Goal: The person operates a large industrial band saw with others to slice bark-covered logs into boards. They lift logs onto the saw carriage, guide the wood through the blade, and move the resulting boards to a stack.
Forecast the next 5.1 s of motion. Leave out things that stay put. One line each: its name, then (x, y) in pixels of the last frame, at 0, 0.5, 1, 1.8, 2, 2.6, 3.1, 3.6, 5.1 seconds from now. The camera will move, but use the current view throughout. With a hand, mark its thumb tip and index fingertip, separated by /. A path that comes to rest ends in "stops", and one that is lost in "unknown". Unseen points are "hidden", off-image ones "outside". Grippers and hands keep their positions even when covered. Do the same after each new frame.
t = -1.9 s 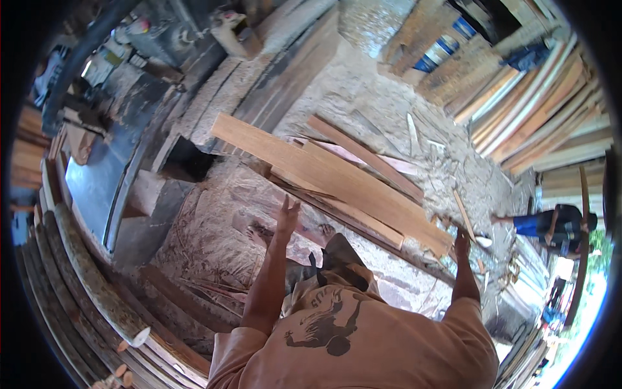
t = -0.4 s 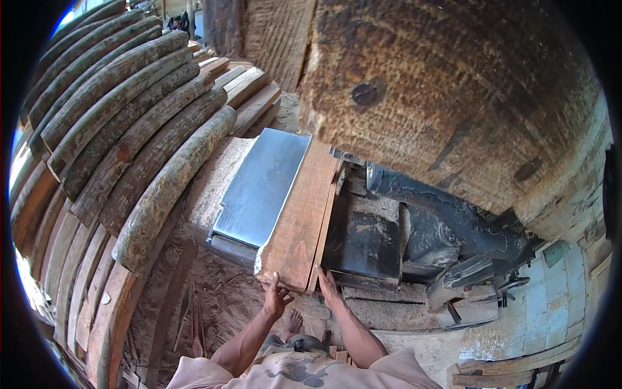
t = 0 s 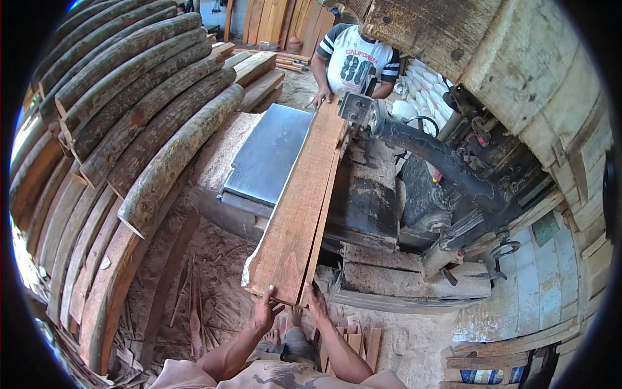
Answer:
thick timber slab with pale edge: (303, 194) (272, 323) (277, 380) (353, 183) (353, 183) (353, 183) (353, 183) (318, 167) (277, 314)
sawn reddish wooden board: (324, 209) (310, 275) (315, 317) (337, 367) (343, 386) (335, 373) hidden hidden hidden
sawn reddish wooden board: hidden hidden hidden hidden hidden hidden hidden (323, 198) (312, 308)
left hand: (271, 288)/(269, 288) (250, 360)/(253, 354) outside (346, 354)/(339, 341) (326, 387)/(319, 381) (209, 342)/(211, 343) (261, 267)/(259, 267) (280, 218)/(271, 211) outside/(244, 381)
right hand: (310, 283)/(309, 277) (289, 368)/(292, 352) outside outside outside (310, 382)/(313, 382) (329, 265)/(326, 269) (320, 224)/(325, 229) outside

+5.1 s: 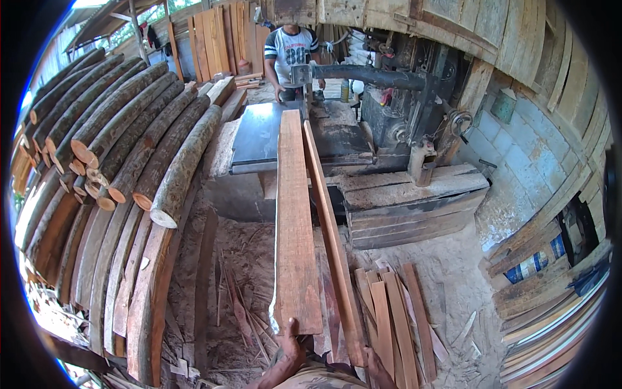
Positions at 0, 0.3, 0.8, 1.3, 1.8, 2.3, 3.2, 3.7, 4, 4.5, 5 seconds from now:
thick timber slab with pale edge: (294, 214) (294, 157) (294, 107) (294, 107) (294, 107) (293, 130) (294, 172) (296, 226) (294, 180) (301, 102) (301, 102)
sawn reddish wooden board: (330, 233) (339, 243) (391, 306) (418, 326) hidden hidden hidden hidden hidden hidden hidden
sawn reddish wooden board: hidden hidden hidden hidden hidden (307, 142) (310, 177) (323, 224) (339, 226) (365, 278) (411, 318)
left hand: (288, 321)/(293, 318) (280, 223)/(285, 226) (371, 280)/(369, 276) (256, 300)/(254, 295) (278, 251)/(273, 254) (281, 158)/(273, 162) (285, 262)/(272, 254) (307, 333)/(287, 321) (303, 274)/(287, 271) (361, 245)/(346, 236) (294, 305)/(292, 304)
right hand: (365, 347)/(355, 346) (385, 346)/(374, 357) outside (349, 340)/(350, 341) (342, 256)/(343, 259) (312, 157)/(317, 162) (318, 255)/(322, 248) (341, 335)/(342, 324) (369, 326)/(372, 327) outside (386, 337)/(384, 341)

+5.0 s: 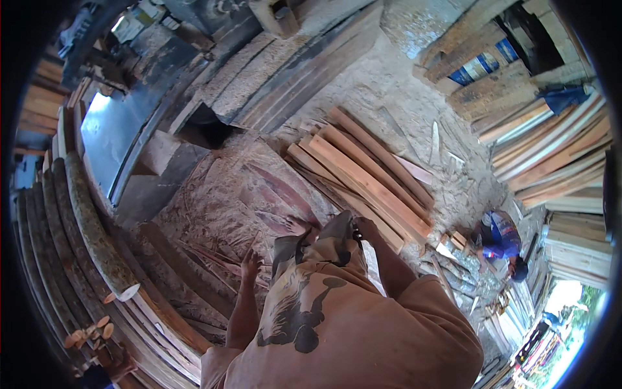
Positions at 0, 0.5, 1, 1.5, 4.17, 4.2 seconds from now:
thick timber slab with pale edge: (105, 78) (105, 78) (105, 78) (103, 125) (114, 68) (114, 68)
left hand: (256, 251)/(255, 248) (224, 232)/(227, 229) (125, 157)/(125, 160) (153, 175)/(150, 175) (230, 255)/(229, 253) (229, 247)/(228, 245)
right hand: (356, 219)/(358, 221) (291, 171)/(295, 174) (159, 109)/(166, 108) (164, 155)/(175, 148) (304, 206)/(306, 208) (300, 202)/(302, 204)

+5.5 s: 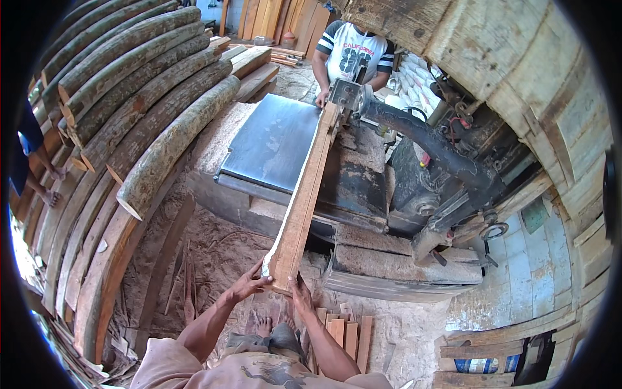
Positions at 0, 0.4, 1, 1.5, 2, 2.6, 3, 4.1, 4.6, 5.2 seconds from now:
thick timber slab with pale edge: (307, 190) (288, 241) (279, 282) (340, 144) (340, 144) (340, 144) (322, 148) (291, 269) (284, 336) (336, 140)
sawn reddish wooden board: (315, 196) (298, 236) (303, 299) (325, 344) outside hidden hidden hidden hidden hidden
sawn reddish wooden board: hidden hidden hidden hidden hidden hidden hidden (300, 246) (302, 301) (311, 332)
left hand: (270, 279)/(262, 260) (254, 341)/(246, 316) (257, 365)/(243, 344) (334, 331)/(326, 314) (241, 351)/(243, 344) (254, 285)/(251, 281) (290, 198)/(281, 194) (264, 334)/(259, 313) (257, 381)/(251, 362) (320, 295)/(311, 275)
right hand: (292, 278)/(295, 270) (275, 341)/(281, 325) outside outside outside (323, 316)/(322, 317) (320, 207)/(319, 209) (279, 333)/(285, 319) outside outside

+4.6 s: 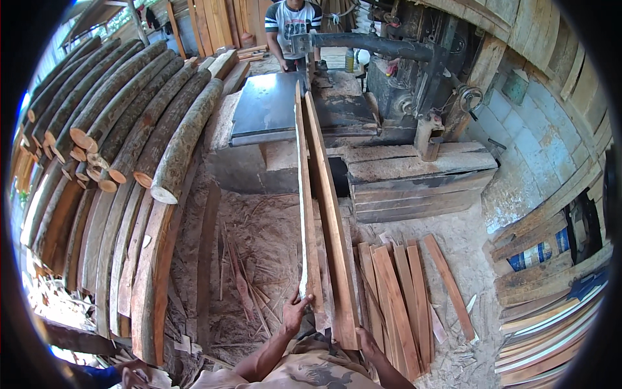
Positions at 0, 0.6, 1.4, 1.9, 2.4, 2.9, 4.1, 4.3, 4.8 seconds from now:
thick timber slab with pale edge: (306, 194) (302, 74) (302, 74) (302, 74) (294, 90) (297, 122) (394, 358) outside outside
sawn reddish wooden board: (329, 214) (350, 245) (392, 291) hidden hidden hidden hidden hidden hidden
left hand: (311, 298)/(301, 284) (341, 196)/(329, 188) (247, 258)/(235, 253) (276, 155)/(265, 158) (303, 144)/(299, 150) (307, 199)/(303, 202) outside outside (373, 334)/(378, 327)
right hand: (358, 330)/(349, 327) (391, 375)/(394, 377) (356, 290)/(355, 294) (326, 157)/(326, 164) (307, 147)/(312, 155) (312, 199)/(313, 201) outside unknown

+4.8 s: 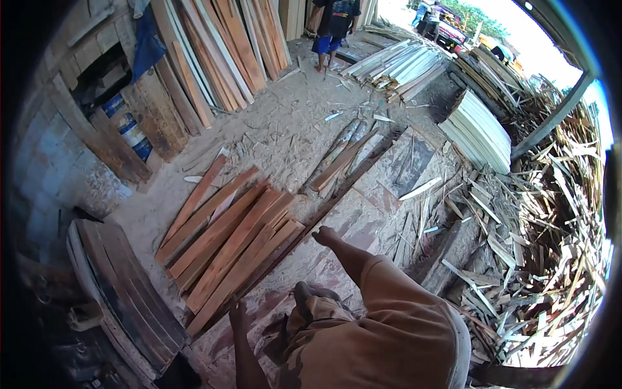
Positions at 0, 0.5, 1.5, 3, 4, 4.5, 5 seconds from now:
left hand: (242, 306)/(235, 300) outside unknown
right hand: (312, 236)/(320, 230) (230, 345)/(229, 340) unknown

